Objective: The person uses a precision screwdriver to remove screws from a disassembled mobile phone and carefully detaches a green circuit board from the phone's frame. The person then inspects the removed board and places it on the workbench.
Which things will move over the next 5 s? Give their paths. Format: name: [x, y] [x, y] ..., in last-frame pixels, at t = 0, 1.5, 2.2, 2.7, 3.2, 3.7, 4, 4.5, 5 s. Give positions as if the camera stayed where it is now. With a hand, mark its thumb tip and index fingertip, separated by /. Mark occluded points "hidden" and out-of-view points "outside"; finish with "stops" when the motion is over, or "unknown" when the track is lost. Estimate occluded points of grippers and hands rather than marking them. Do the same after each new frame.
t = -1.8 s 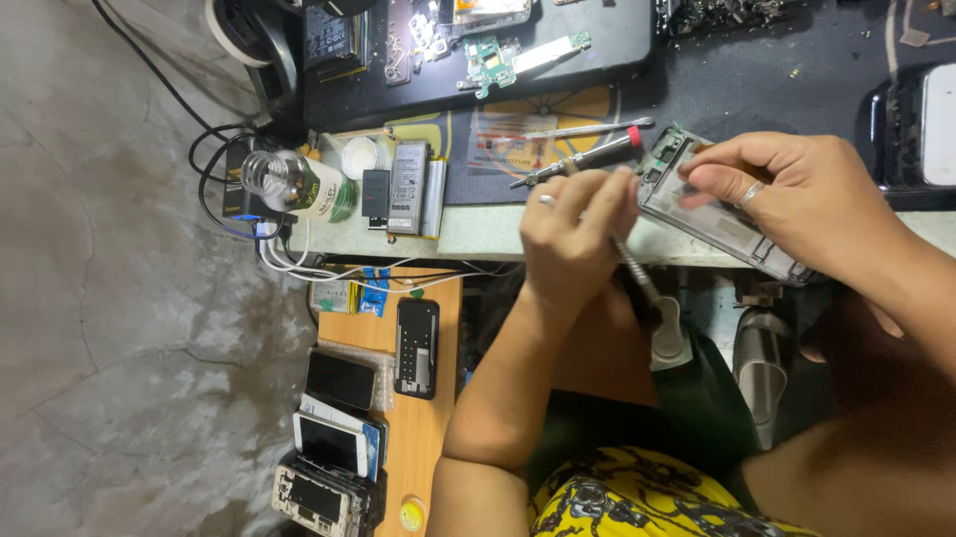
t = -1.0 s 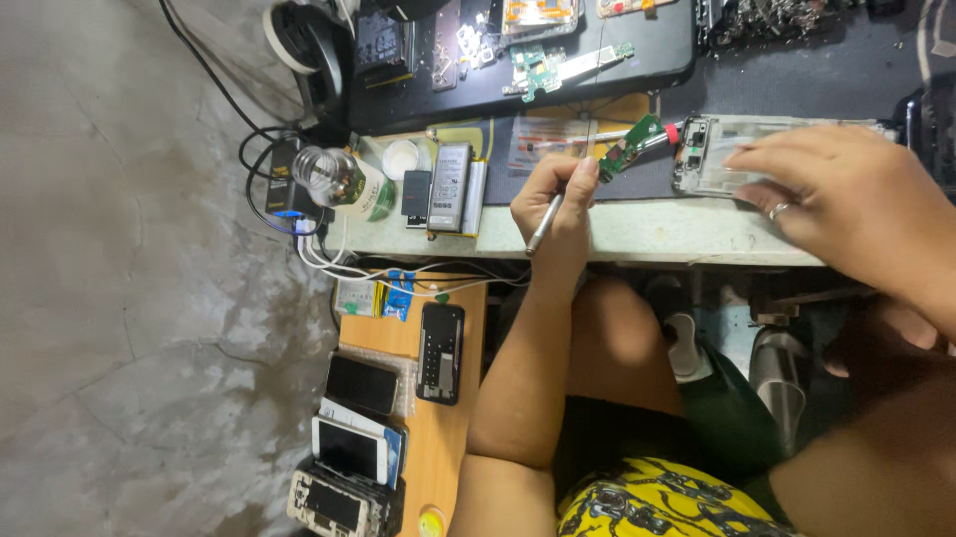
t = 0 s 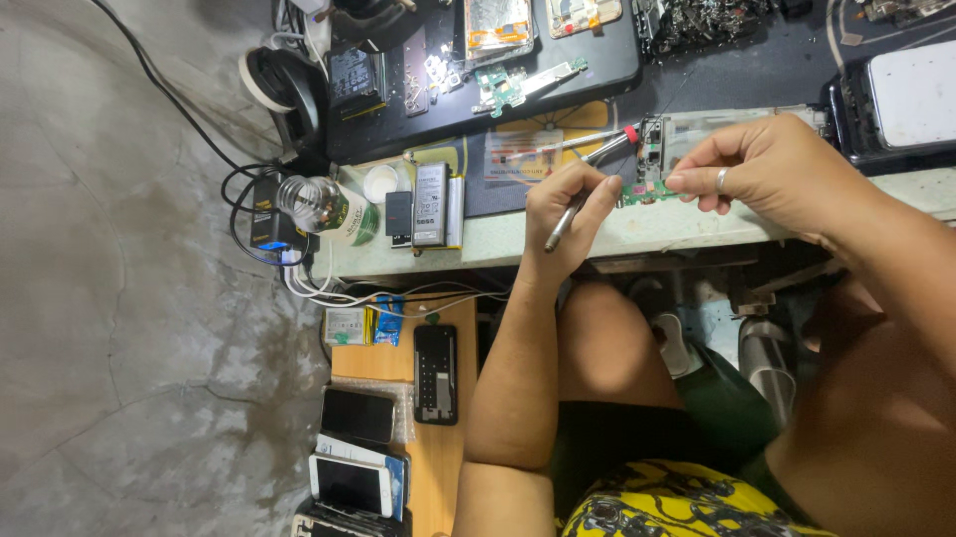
small green circuit board: [648, 194] [745, 60] [746, 75] [742, 76] [707, 100] [719, 80] stops
slim metal precision tool: [568, 216] [674, 167] [647, 156] [647, 158] [647, 161] [652, 152] stops
left hand: [617, 183]/[609, 196] [706, 107]/[715, 92] [696, 105]/[689, 85] [707, 116]/[692, 80] [690, 104]/[688, 78] [662, 88]/[668, 76] [666, 83]/[673, 71] [674, 86]/[673, 80] [676, 87]/[674, 74]
right hand: [675, 186]/[675, 186] [758, 86]/[742, 97] [762, 83]/[753, 87] [759, 85]/[749, 88] [736, 120]/[734, 104] [784, 68]/[764, 70] [765, 87]/[753, 92] [767, 87]/[753, 97] [765, 90]/[752, 106]

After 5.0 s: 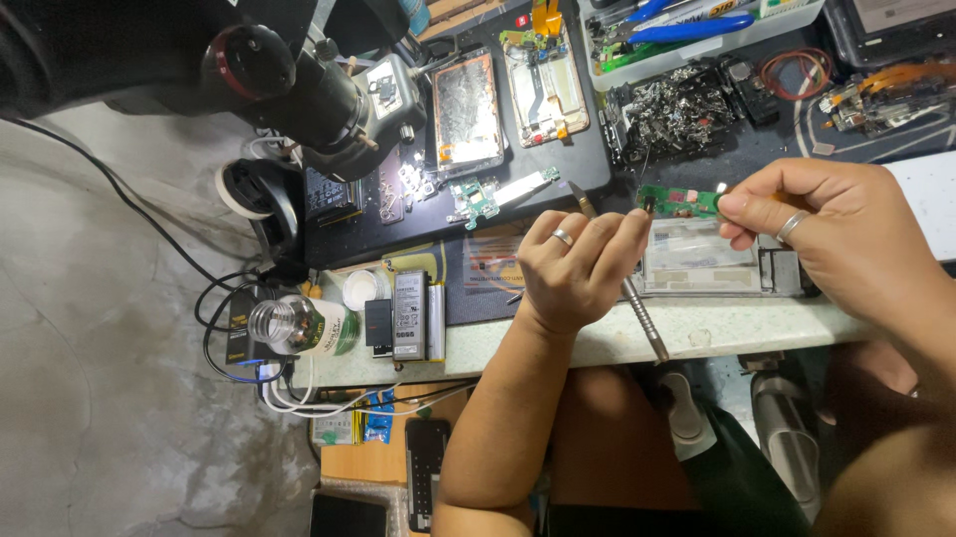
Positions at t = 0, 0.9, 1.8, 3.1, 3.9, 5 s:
small green circuit board: [681, 201] [638, 156] [677, 180] [691, 181] [686, 179] [684, 192]
slim metal precision tool: [621, 276] [571, 266] [575, 254] [584, 262] [575, 257] [594, 260]
left hand: [644, 213]/[640, 205] [617, 195]/[608, 191] [643, 209]/[642, 211] [652, 214]/[648, 211] [649, 213]/[650, 209] [665, 230]/[655, 221]
right hand: [735, 203]/[724, 216] [763, 178]/[735, 185] [703, 205]/[690, 213] [686, 225]/[679, 227] [683, 221]/[675, 220] [685, 234]/[682, 226]

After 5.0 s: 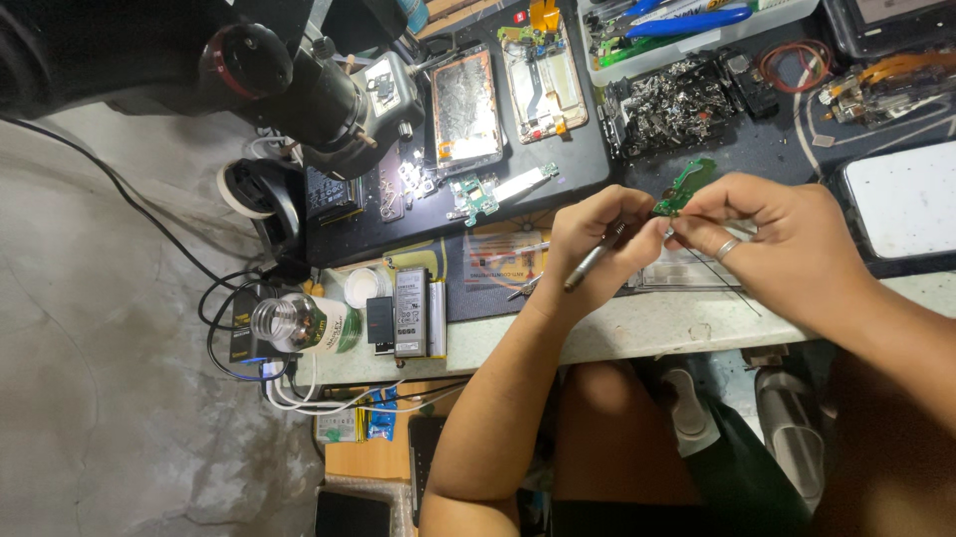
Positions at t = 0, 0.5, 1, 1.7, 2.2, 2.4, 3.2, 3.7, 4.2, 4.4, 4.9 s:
small green circuit board: [684, 188] [671, 192] [676, 165] [676, 168] [678, 170] [678, 170] [683, 172] [684, 175] [684, 179] [686, 181] [678, 191]
slim metal precision tool: [595, 257] [607, 274] [580, 252] [582, 258] [582, 259] [582, 259] [589, 256] [589, 255] [587, 260] [588, 260] [583, 267]
right hand: [686, 230]/[683, 222] [681, 234]/[680, 218] [693, 209]/[683, 195] [692, 213]/[684, 199] [688, 218]/[682, 203] [689, 217]/[683, 204] [690, 219]/[685, 207] [690, 220]/[684, 211] [690, 220]/[685, 215] [693, 222]/[685, 219] [686, 231]/[682, 227]

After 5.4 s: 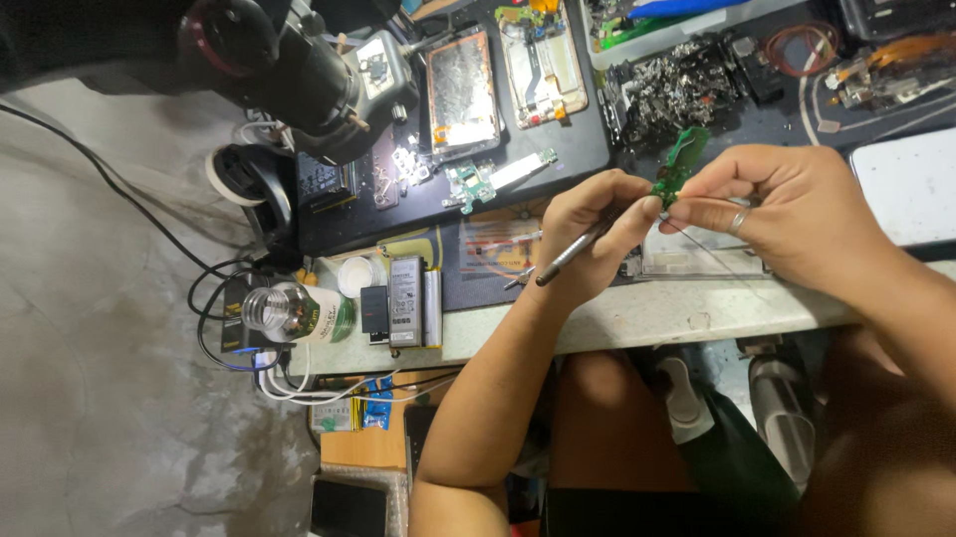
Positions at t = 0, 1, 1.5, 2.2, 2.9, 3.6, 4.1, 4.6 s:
slim metal precision tool: [575, 248] [588, 252] [588, 254] [588, 254] [579, 252] [584, 257] [602, 265] [585, 257]

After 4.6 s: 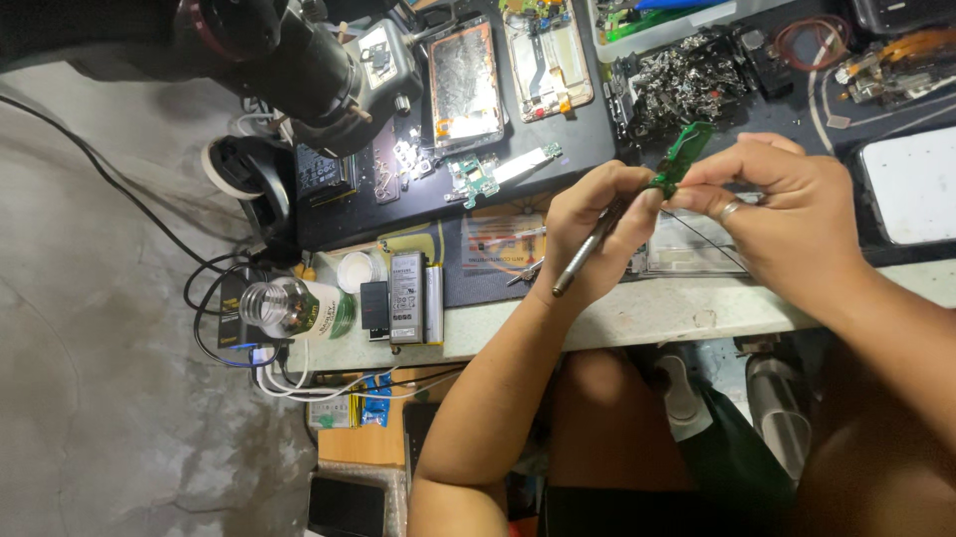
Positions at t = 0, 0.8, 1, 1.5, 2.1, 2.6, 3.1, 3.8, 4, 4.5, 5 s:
small green circuit board: [680, 160] [707, 170] [704, 170] [703, 170] [693, 183] [690, 177] [692, 173] [693, 176] [693, 174] stops
slim metal precision tool: [587, 249] [601, 258] [603, 259] stops
left hand: [656, 197]/[658, 190] [675, 210]/[666, 202] [675, 210]/[663, 200] [674, 212]/[663, 203] [672, 217]/[662, 209] [670, 213]/[662, 202] [669, 210]/[660, 200] [674, 211]/[662, 201] [672, 210]/[663, 202] [671, 208]/[660, 198] [670, 206]/[661, 194]

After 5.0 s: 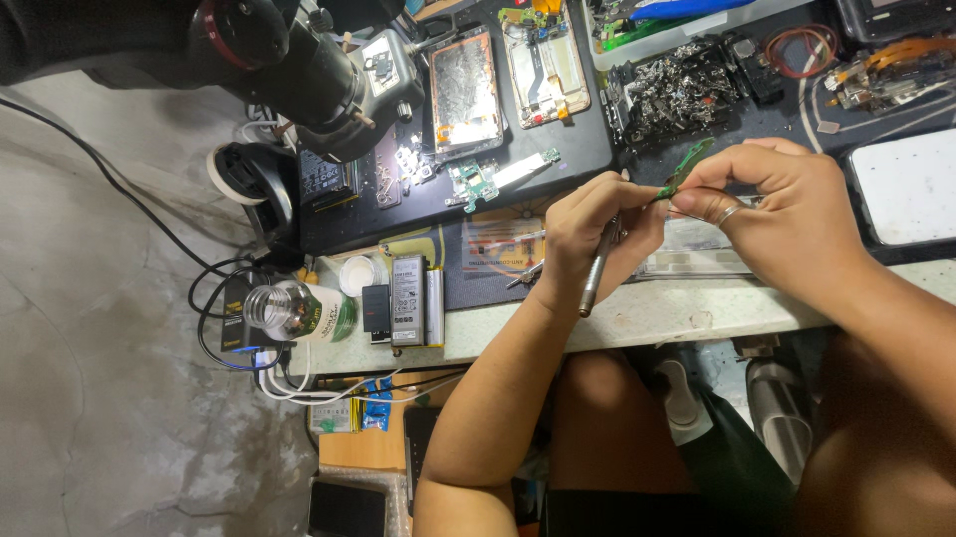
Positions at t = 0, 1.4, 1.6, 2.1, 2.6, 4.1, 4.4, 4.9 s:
small green circuit board: [686, 169] [677, 175] [675, 178] [675, 181] [676, 166] [682, 170] [678, 172] [665, 155]
slim metal precision tool: [599, 264] [586, 254] [582, 252] [581, 254] [588, 244] [592, 251] [590, 254] [578, 249]

